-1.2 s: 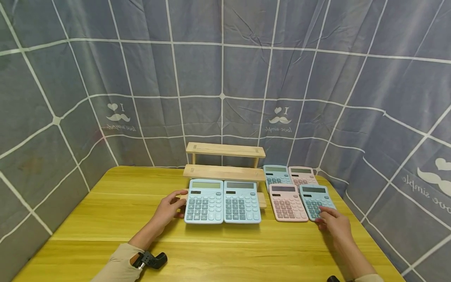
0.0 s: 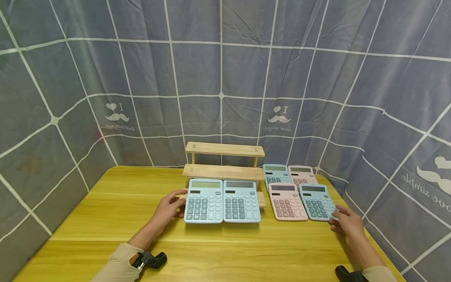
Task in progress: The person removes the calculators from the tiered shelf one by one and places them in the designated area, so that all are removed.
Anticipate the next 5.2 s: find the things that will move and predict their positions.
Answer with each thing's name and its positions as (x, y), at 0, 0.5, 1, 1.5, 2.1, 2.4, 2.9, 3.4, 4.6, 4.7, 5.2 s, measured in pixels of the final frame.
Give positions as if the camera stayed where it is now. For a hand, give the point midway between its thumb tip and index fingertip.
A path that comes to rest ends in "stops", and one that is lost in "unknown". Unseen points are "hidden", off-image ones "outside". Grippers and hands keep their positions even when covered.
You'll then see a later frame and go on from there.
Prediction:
right hand: (334, 211) (332, 211) (332, 211) (331, 206) (317, 204) (310, 203) (301, 201) (291, 200) (271, 203) (269, 203) (262, 208)

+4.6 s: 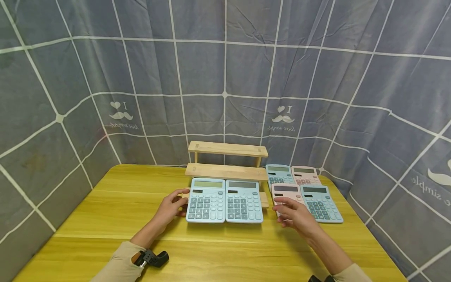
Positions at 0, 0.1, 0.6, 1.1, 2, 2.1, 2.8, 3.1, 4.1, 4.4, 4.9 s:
light blue calculator: (244, 201) (244, 201) (244, 201) (244, 201) (244, 201) (244, 201) (244, 202) (245, 202) (252, 204) (257, 206) (268, 208)
right hand: (274, 203) (272, 204) (264, 208) (258, 210) (254, 215) (255, 215) (256, 216) (256, 217) (265, 218) (270, 219) (281, 222)

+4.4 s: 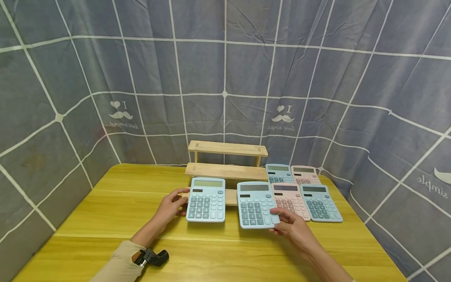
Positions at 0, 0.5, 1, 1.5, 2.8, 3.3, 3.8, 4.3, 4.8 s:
light blue calculator: (257, 205) (268, 207) (278, 211) (292, 217) (330, 231) (340, 235) (342, 239) (341, 234) (341, 234)
right hand: (270, 219) (281, 221) (292, 225) (307, 231) (348, 247) (359, 251) (365, 254) (360, 250) (354, 249)

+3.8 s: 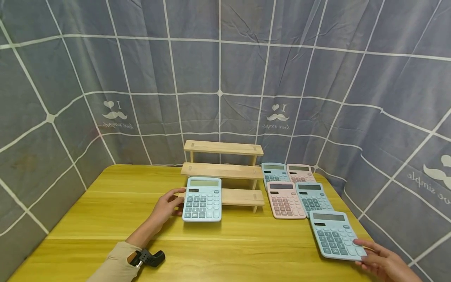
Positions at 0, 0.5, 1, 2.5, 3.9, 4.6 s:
right hand: (358, 249) (354, 246) (348, 245) (348, 246) (330, 228) (313, 223)

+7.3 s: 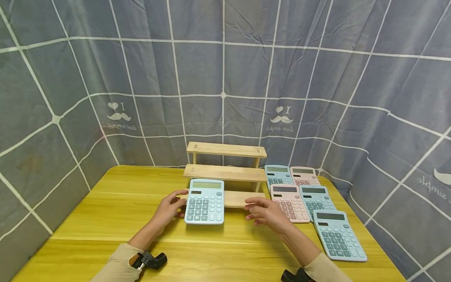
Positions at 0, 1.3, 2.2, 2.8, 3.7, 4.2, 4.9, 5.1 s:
light blue calculator with greenish display: (205, 201) (205, 201) (205, 201) (205, 201) (208, 202) (211, 203) (221, 204) (225, 204)
right hand: (245, 206) (223, 208) (219, 208) (217, 210) (220, 212) (223, 212) (234, 214) (238, 214)

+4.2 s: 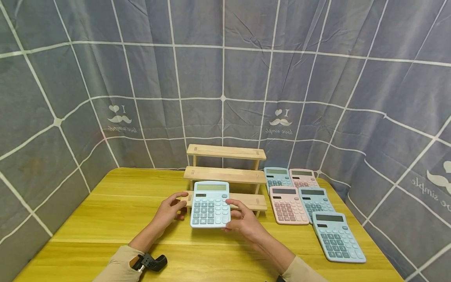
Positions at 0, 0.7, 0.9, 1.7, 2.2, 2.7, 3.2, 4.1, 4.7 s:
light blue calculator with greenish display: (211, 204) (222, 206) (225, 206) (243, 211) (253, 216) (263, 221) (273, 225) (290, 231) (298, 235)
right hand: (223, 214) (234, 215) (238, 216) (256, 221) (267, 225) (277, 230) (288, 233) (304, 240) (313, 246)

